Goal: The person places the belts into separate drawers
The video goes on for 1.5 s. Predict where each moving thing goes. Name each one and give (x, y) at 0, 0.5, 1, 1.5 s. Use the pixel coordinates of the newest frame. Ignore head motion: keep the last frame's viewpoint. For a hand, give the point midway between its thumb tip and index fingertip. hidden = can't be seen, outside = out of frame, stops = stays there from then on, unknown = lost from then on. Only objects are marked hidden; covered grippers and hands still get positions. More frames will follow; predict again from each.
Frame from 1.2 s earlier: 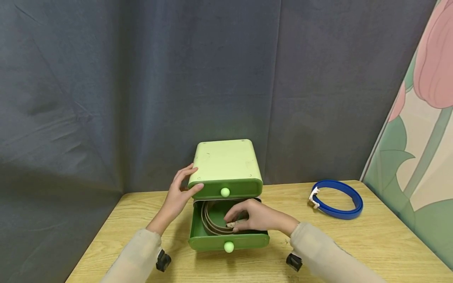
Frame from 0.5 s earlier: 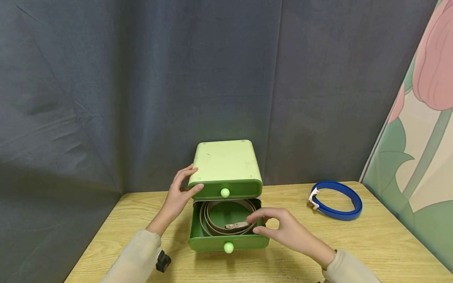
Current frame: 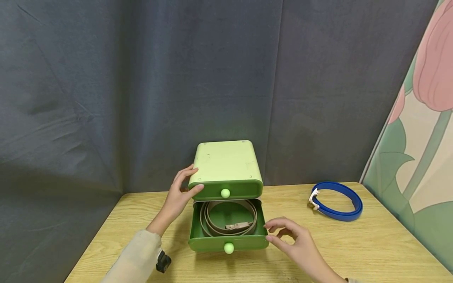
green drawer with round knob: (229, 235) (229, 235) (229, 234) (227, 224)
right hand: (271, 230) (269, 237) (268, 234) (263, 222)

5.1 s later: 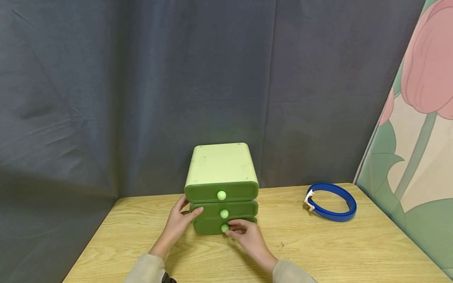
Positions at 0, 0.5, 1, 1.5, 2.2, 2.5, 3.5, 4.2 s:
green drawer with round knob: (224, 226) (224, 226) (223, 227) (223, 229) (225, 241) (225, 244) stops
right hand: (231, 229) (227, 231) (229, 230) (228, 232) (228, 256) (230, 265) (263, 249) (304, 218)

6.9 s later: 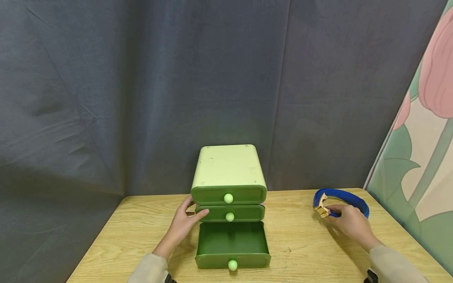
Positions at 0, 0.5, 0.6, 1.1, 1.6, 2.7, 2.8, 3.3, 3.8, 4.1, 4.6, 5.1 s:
blue belt with gold buckle: (340, 204) (334, 207) (330, 207) (314, 217) (296, 233) (242, 242) (239, 241) (229, 238) (225, 237) stops
right hand: (330, 214) (330, 218) (329, 219) (318, 233) (302, 250) (246, 259) (243, 256) (235, 246) stops

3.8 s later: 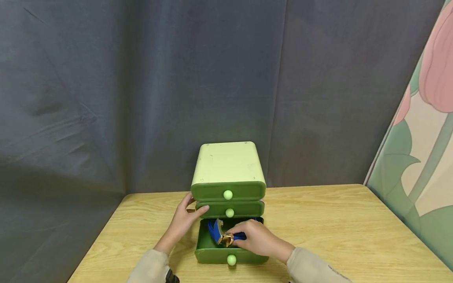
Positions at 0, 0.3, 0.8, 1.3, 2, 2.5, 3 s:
green drawer with round knob: (231, 250) (231, 250) (231, 250) (231, 250) (231, 250) (231, 250) (231, 236)
right hand: (234, 241) (236, 241) (234, 240) (235, 240) (247, 245) (259, 253) (262, 235)

